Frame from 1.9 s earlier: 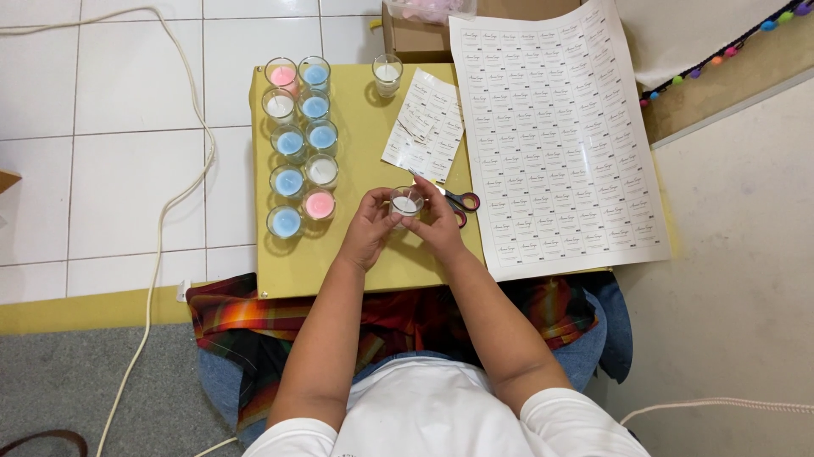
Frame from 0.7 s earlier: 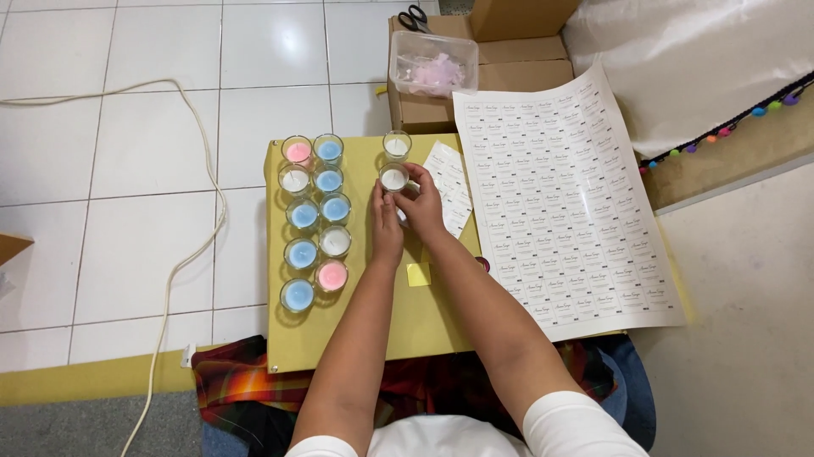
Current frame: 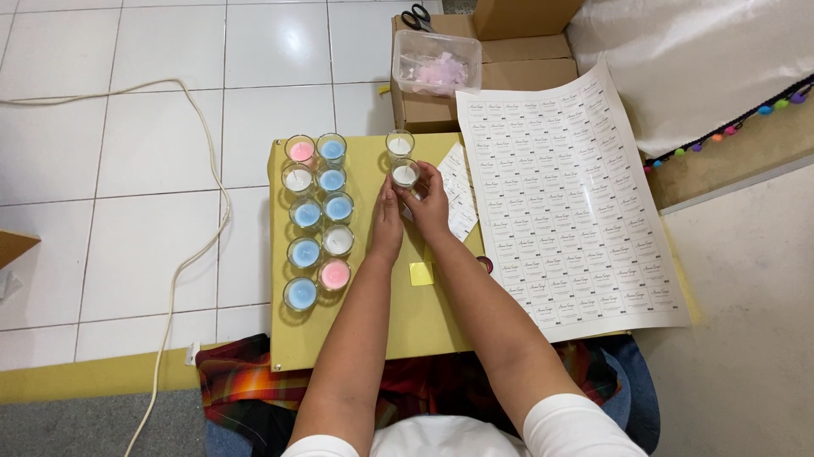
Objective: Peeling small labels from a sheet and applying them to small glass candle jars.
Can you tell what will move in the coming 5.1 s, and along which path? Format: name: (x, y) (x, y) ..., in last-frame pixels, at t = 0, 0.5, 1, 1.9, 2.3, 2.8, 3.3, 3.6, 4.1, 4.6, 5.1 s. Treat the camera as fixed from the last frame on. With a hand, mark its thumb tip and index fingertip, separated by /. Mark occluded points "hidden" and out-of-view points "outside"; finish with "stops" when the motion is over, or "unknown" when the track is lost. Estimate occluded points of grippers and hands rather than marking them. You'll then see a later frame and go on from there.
pink candle in glass jar: (334, 274) (334, 274) (334, 274) (334, 274) (334, 274) (334, 274) (329, 276) (339, 277) (388, 272) (398, 268) (391, 276)
left hand: (386, 188)/(390, 174) (390, 189)/(390, 172) (389, 208)/(375, 186) (411, 291)/(409, 275) (406, 293)/(406, 277) (372, 308)/(365, 300) (348, 310)/(325, 306) (354, 305)/(318, 295) (393, 303)/(367, 281) (409, 283)/(381, 255) (380, 279)/(368, 255)
right hand: (397, 191)/(419, 161) (396, 189)/(418, 160) (405, 206)/(423, 167) (414, 280)/(411, 267) (412, 283)/(409, 272) (378, 295)/(379, 273) (326, 299)/(340, 262) (335, 301)/(345, 264) (373, 291)/(395, 261) (395, 284)/(407, 259) (387, 298)/(400, 263)

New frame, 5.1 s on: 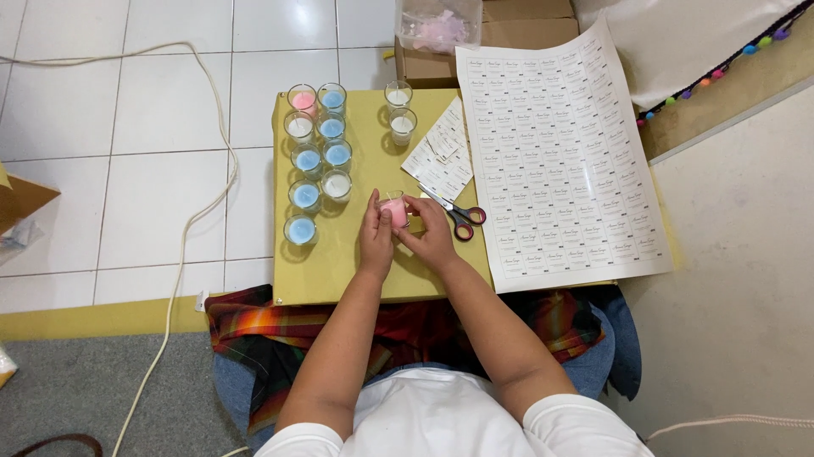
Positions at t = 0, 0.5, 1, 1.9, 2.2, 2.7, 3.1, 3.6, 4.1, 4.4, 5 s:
pink candle in glass jar: (394, 212) (394, 212) (403, 206) (404, 192) stops
small printed label: hidden hidden hidden hidden hidden (437, 169) (441, 188) (432, 215) (424, 220) (424, 228) (420, 228)
yellow label backing paper: hidden hidden hidden hidden hidden hidden (441, 188) (432, 215) hidden hidden hidden
left hand: (384, 211)/(373, 192) (381, 211)/(373, 188) (412, 222)/(390, 192) (412, 206)/(388, 188) (411, 205)/(386, 188) (410, 208)/(386, 188) (406, 215)/(388, 193) (430, 231)/(434, 225) (419, 233)/(417, 212) (418, 228)/(420, 214) (414, 228)/(420, 221)
right hand: (390, 229)/(403, 196) (390, 233)/(405, 197) (408, 222)/(412, 188) (435, 160)/(440, 144) (436, 167)/(435, 156) (441, 176)/(439, 164) (451, 199)/(456, 183) (442, 216)/(445, 210) (430, 228)/(430, 219) (429, 226)/(425, 218) (422, 223)/(421, 221)

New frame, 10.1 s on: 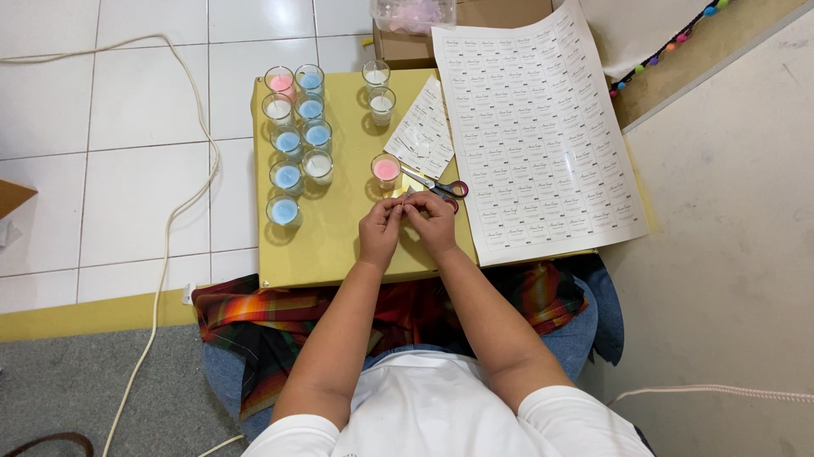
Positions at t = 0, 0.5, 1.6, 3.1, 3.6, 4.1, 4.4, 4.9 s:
left hand: (396, 205)/(400, 201) (397, 206)/(401, 201) (396, 205)/(403, 203) (389, 203)/(391, 201) (390, 201)/(390, 200) (399, 205)/(400, 203) (389, 202)/(390, 202) (375, 201)/(377, 202)
right hand: (402, 204)/(404, 203) (403, 204)/(404, 203) (402, 207)/(405, 206) (403, 210)/(405, 211) (408, 201)/(408, 202) (407, 204)/(411, 206) (408, 205)/(412, 208) (415, 205)/(420, 209)

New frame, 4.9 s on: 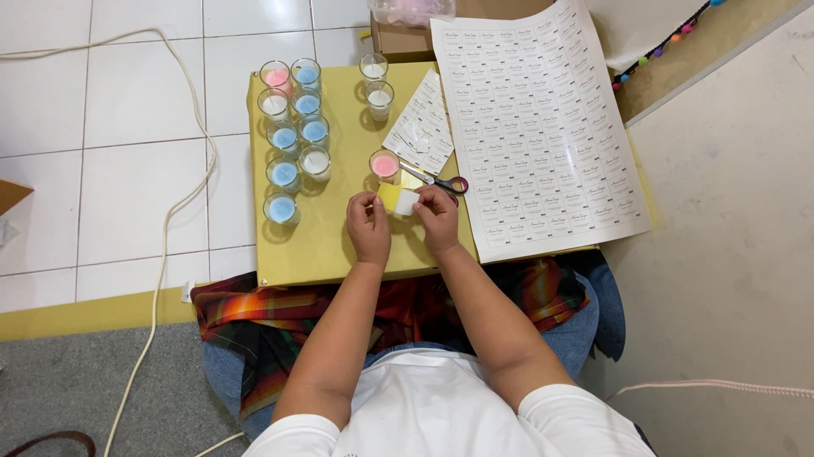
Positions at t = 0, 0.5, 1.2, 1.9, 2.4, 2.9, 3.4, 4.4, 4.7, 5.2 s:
pink candle in glass jar: (384, 165) (384, 165) (384, 165) (384, 165) (384, 165) (384, 165) (384, 166) (369, 182) (377, 184) (384, 184)
small printed label: (407, 202) (419, 192) (412, 202) (402, 195) (410, 190) (428, 159) (425, 159) (421, 165) (425, 161) (425, 143)
yellow label backing paper: (388, 197) (398, 204) (397, 207) stops
left hand: (374, 198)/(375, 198) (402, 206)/(402, 203) (405, 209)/(404, 201) (392, 203)/(389, 194) (382, 202)/(381, 189) (378, 203)/(368, 187) (398, 185)/(369, 160) (364, 180)/(368, 165) (366, 181)/(381, 165) (373, 180)/(384, 164)
right hand: (414, 202)/(419, 206) (427, 195)/(430, 199) (403, 203)/(409, 202) (410, 194)/(414, 193) (418, 189)/(420, 191) (421, 190)/(435, 169) (410, 195)/(435, 167) (406, 200)/(430, 172) (410, 199)/(433, 170) (408, 177)/(432, 153)

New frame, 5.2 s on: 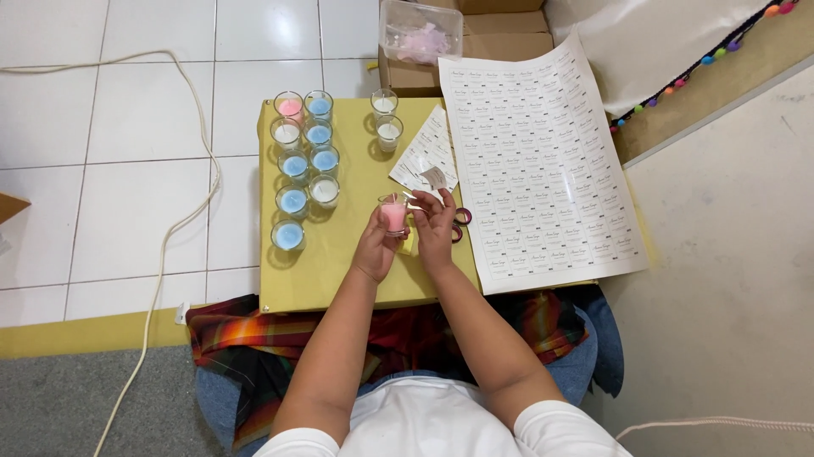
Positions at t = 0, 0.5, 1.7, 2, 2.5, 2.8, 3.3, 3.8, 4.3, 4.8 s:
pink candle in glass jar: (394, 216) (396, 214) (401, 214) (411, 214) (409, 216) (399, 213) (404, 214) (391, 207) (399, 207) (399, 207)
small printed label: (435, 178) (432, 178) (440, 177) (450, 176) (451, 176) (447, 176) (446, 176) (435, 190) (421, 203) (411, 208)
left hand: (383, 211)/(393, 195) (390, 210)/(395, 193) (411, 225)/(389, 195) (402, 221)/(396, 198) (420, 233)/(402, 200) (415, 229)/(386, 203) (399, 220)/(388, 203) (388, 212)/(388, 195) (393, 212)/(387, 191) (400, 215)/(385, 190)
right hand: (417, 210)/(441, 187) (400, 216)/(439, 186) (409, 213)/(446, 187) (425, 209)/(456, 187) (430, 205)/(457, 188) (418, 210)/(453, 186) (414, 210)/(453, 185) (436, 203)/(440, 195) (416, 209)/(425, 204) (406, 213)/(417, 206)

